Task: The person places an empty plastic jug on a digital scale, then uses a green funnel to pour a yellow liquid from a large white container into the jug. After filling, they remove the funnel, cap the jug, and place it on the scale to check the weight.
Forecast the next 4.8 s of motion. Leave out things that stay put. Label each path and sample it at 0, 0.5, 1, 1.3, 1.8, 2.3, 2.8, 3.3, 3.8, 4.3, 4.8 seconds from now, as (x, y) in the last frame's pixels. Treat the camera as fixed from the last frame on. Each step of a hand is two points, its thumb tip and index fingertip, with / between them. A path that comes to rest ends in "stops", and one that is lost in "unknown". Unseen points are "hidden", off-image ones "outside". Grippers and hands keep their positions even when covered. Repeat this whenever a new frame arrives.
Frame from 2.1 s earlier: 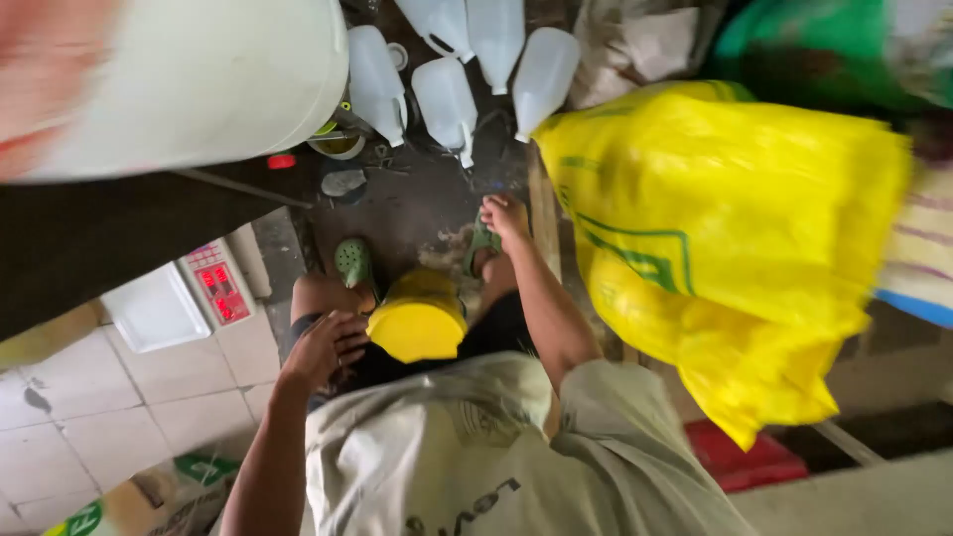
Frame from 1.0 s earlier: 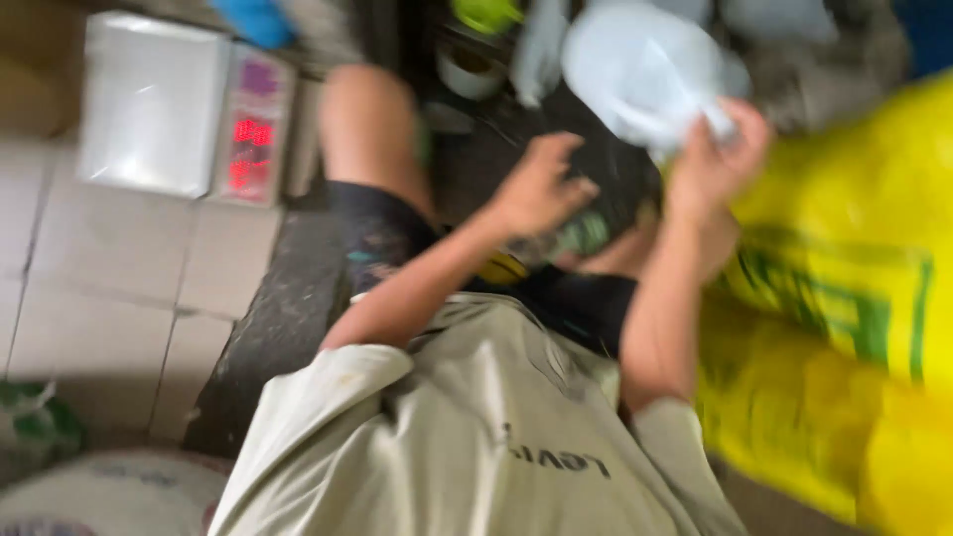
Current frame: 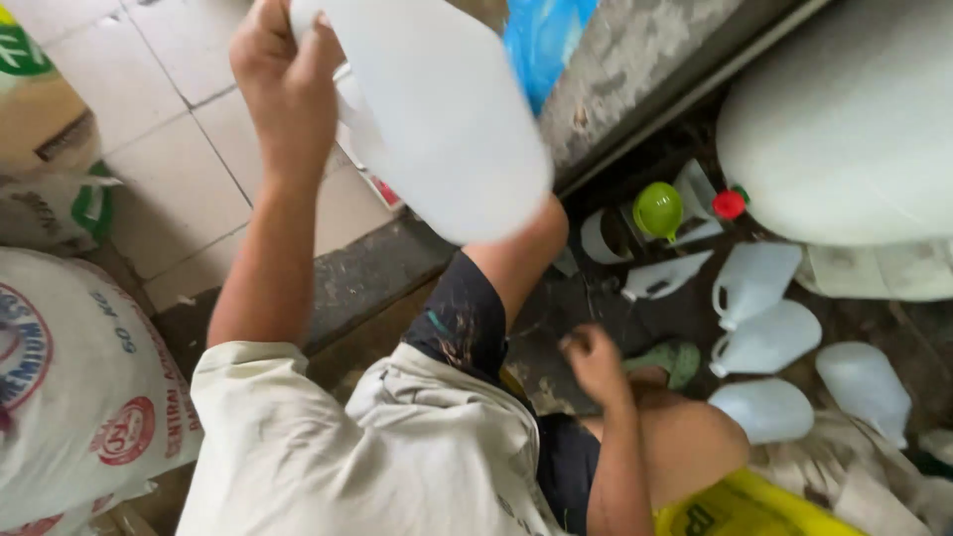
translucent plastic jug: (439, 116) (365, 78) (370, 79) (370, 79) (370, 79) (370, 79) (370, 79) (370, 79) (402, 99) (641, 202) (612, 323)
small white jug cap: hidden (342, 13) hidden hidden hidden hidden (329, 29) (412, 73) (534, 139) (732, 245) (644, 255)
left hand: (319, 22)/(297, 65) (338, 53)/(331, 61) (450, 216)/(435, 196) (473, 201)/(470, 166) (487, 161)/(484, 138) (482, 159)/(484, 130) (491, 170)/(485, 149) (347, 136)/(325, 126) (383, 51)/(376, 59) (673, 296)/(665, 272) (597, 307)/(628, 290)
right hand: (567, 340)/(574, 329) (586, 309)/(590, 303) (565, 309)/(574, 302) (562, 301)/(572, 297) (559, 287)/(564, 285) (550, 296)/(558, 290) (558, 291)/(571, 283) (567, 303)/(576, 290) (579, 302)/(580, 289) (662, 317)/(662, 261) (608, 314)/(618, 309)

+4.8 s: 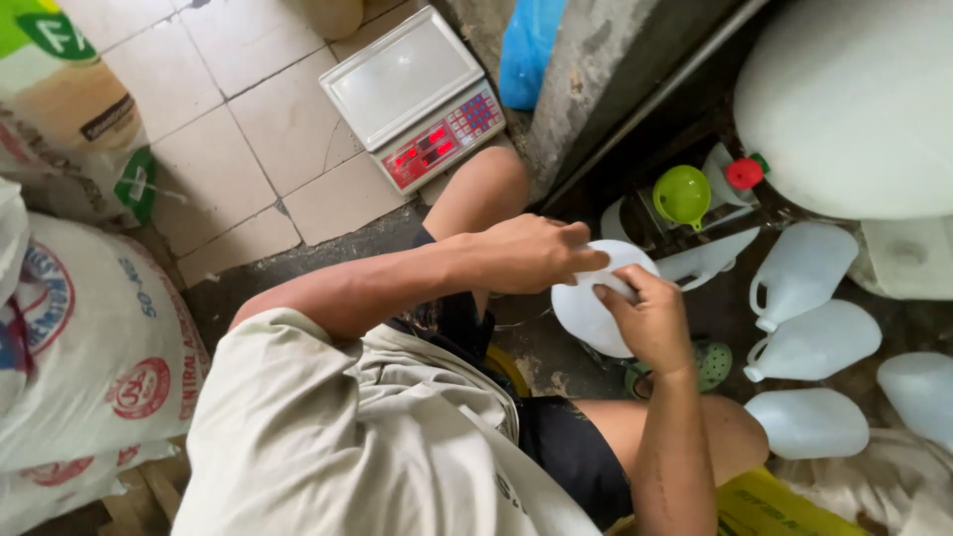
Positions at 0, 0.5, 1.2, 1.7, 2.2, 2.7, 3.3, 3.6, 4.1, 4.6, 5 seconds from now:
translucent plastic jug: (600, 302) (629, 301) (592, 300) (607, 308) (578, 321) (641, 287) (677, 301) (683, 297) (669, 303) (628, 285) (629, 272)
small white jug cap: (630, 227) (574, 240) (562, 237) (468, 142) (415, 123) (372, 108) stops
green plastic funnel: (682, 195) (682, 195) (682, 195) (682, 195) (682, 195) (682, 195) (653, 197) (649, 196) (614, 180) (623, 159) (616, 175)
left hand: (575, 280)/(605, 260) (593, 260)/(596, 233) (572, 262)/(558, 231) (474, 145)/(461, 145) (401, 138)/(384, 125) (441, 126)/(440, 125) (631, 196)/(611, 205) (622, 189)/(613, 195) (558, 189)/(549, 205) (560, 159)/(548, 169) (562, 164)/(551, 171)
right hand: (595, 292)/(605, 287) (593, 265)/(612, 269) (581, 272)/(594, 265) (605, 274)/(618, 278) (566, 295)/(573, 291) (645, 277)/(663, 285) (672, 295)/(684, 310) (682, 292)/(691, 303) (660, 280)/(666, 287) (635, 269)/(638, 274) (632, 257)/(636, 258)

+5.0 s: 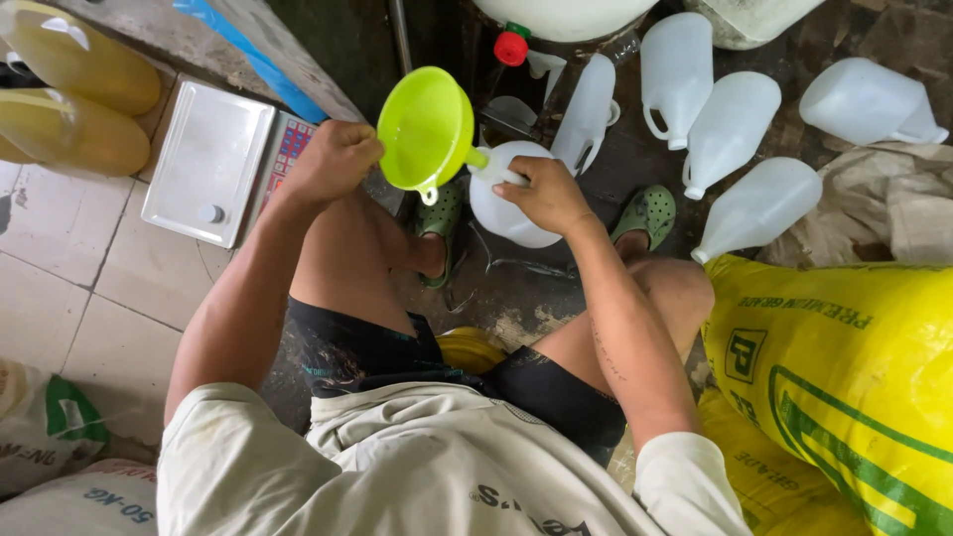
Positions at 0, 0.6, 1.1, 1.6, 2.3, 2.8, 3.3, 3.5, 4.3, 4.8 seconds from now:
translucent plastic jug: (517, 197) (488, 193) (498, 183) (496, 177) (486, 178) (489, 180) (483, 149) (487, 150) (488, 147) (484, 141)
green plastic funnel: (427, 130) (492, 114) (522, 95) (522, 88) (505, 89) (510, 89) (500, 86) (500, 79) (511, 72) (510, 67)
left hand: (380, 151)/(376, 164) (456, 131)/(437, 148) (534, 78)/(490, 73) (520, 57)/(490, 81) (513, 64)/(485, 83) (516, 66)/(491, 90) (511, 211)/(490, 208) (497, 244)/(484, 228) (515, 236)/(509, 222) (512, 233)/(501, 221)
right hand: (503, 186)/(509, 184) (468, 147)/(477, 141) (497, 123)/(507, 121) (489, 111)/(503, 113) (487, 122)/(497, 116) (491, 126)/(499, 116) (486, 119)/(503, 120) (488, 112)/(501, 114) (506, 108)/(503, 124) (501, 105)/(496, 116)

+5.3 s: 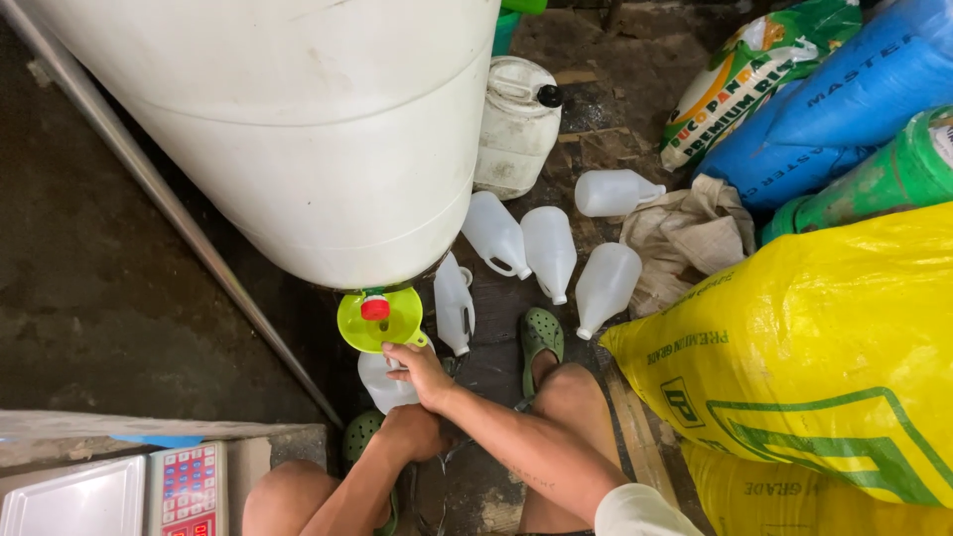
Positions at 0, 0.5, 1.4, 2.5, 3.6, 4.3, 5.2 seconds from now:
right hand: (385, 344)/(387, 360) (383, 343)/(385, 354) (383, 343)/(379, 343) (379, 342)/(385, 352) (378, 340)/(383, 344) (379, 340)/(385, 352) (379, 342)/(386, 355)

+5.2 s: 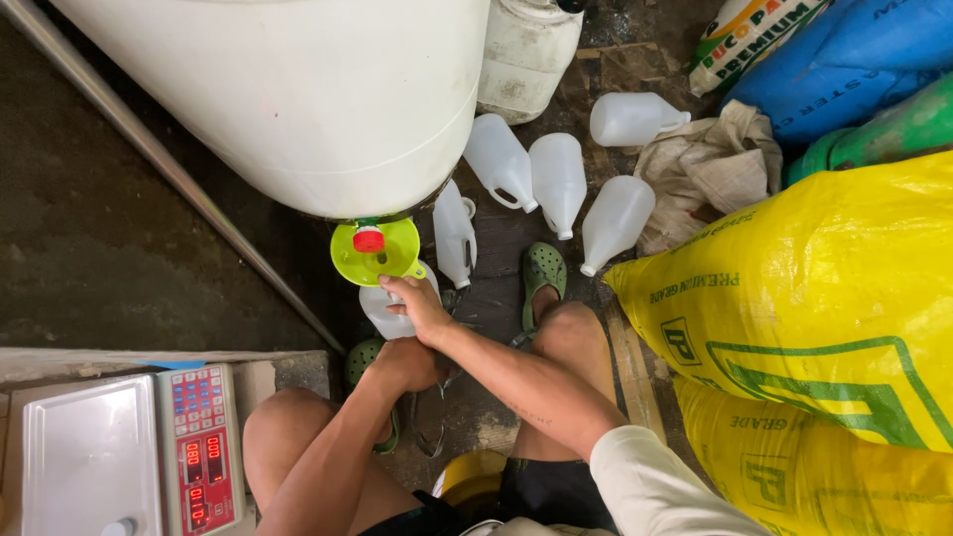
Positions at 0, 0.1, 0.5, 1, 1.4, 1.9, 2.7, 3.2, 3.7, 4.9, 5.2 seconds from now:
translucent plastic jug: (390, 308) (390, 310) (390, 310) (392, 310) (393, 311) (386, 314) (388, 317) (387, 318) (383, 325) (397, 333) (405, 324)
green plastic funnel: (375, 252) (375, 252) (375, 253) (377, 252) (378, 251) (379, 250) (381, 254) (382, 254) (385, 250) (400, 254) (413, 254)
left hand: (454, 375)/(426, 364) (454, 375)/(426, 365) (454, 375)/(427, 365) (451, 377)/(426, 369) (453, 375)/(427, 366) (449, 375)/(429, 368) (452, 377)/(429, 367) (449, 379)/(428, 373) (452, 349)/(446, 341) (452, 344)/(441, 335) (481, 370)/(469, 358)
right hand: (376, 276)/(385, 289) (373, 275)/(384, 288) (373, 276)/(384, 288) (376, 278)/(385, 289) (380, 278)/(389, 288) (381, 277)/(387, 289) (381, 279)/(389, 290) (384, 282)/(389, 291) (392, 275)/(391, 285) (407, 279)/(406, 290) (416, 286)/(420, 288)

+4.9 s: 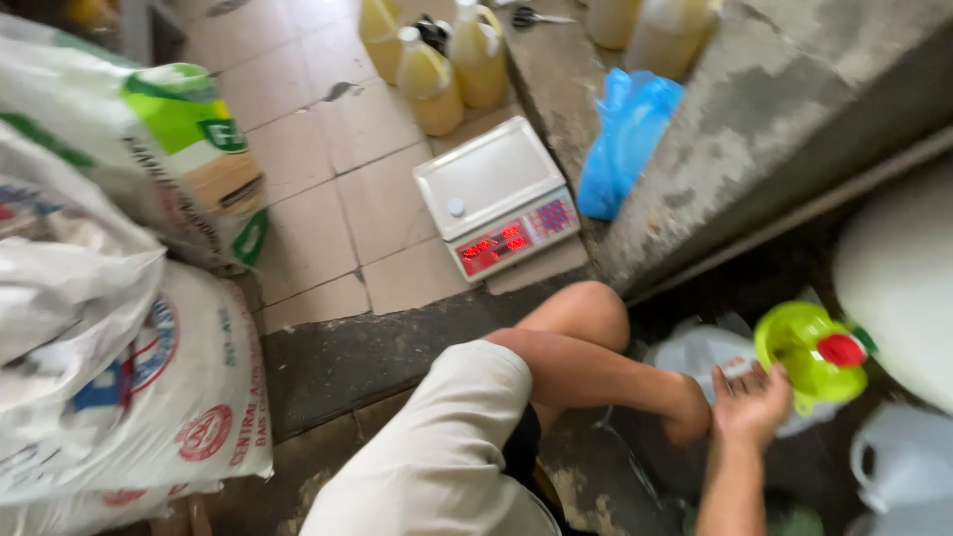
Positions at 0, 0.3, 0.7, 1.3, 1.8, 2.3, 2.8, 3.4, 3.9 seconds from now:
green plastic funnel: (809, 354) (801, 364) (803, 352) (820, 351) (823, 339) (818, 334) (819, 339) (819, 340) (812, 343)
red tap knob: (840, 350) (840, 350) (840, 350) (840, 350) (848, 331) (843, 325) (843, 328) stops
left hand: (678, 419)/(676, 402) (666, 458)/(667, 439) (673, 446)/(664, 420) (828, 351)/(813, 334) (870, 350)/(815, 334) (868, 341)/(806, 341) (864, 345)/(814, 340) (861, 347)/(813, 343) (859, 338)/(813, 345)
right hand: (780, 368)/(759, 367) (763, 376)/(759, 379) (771, 361)/(760, 368) (777, 361)/(770, 357) (780, 338)/(772, 339) (770, 337)/(760, 339) (770, 338)/(762, 342) (769, 341)/(761, 346) (764, 347)/(757, 354)

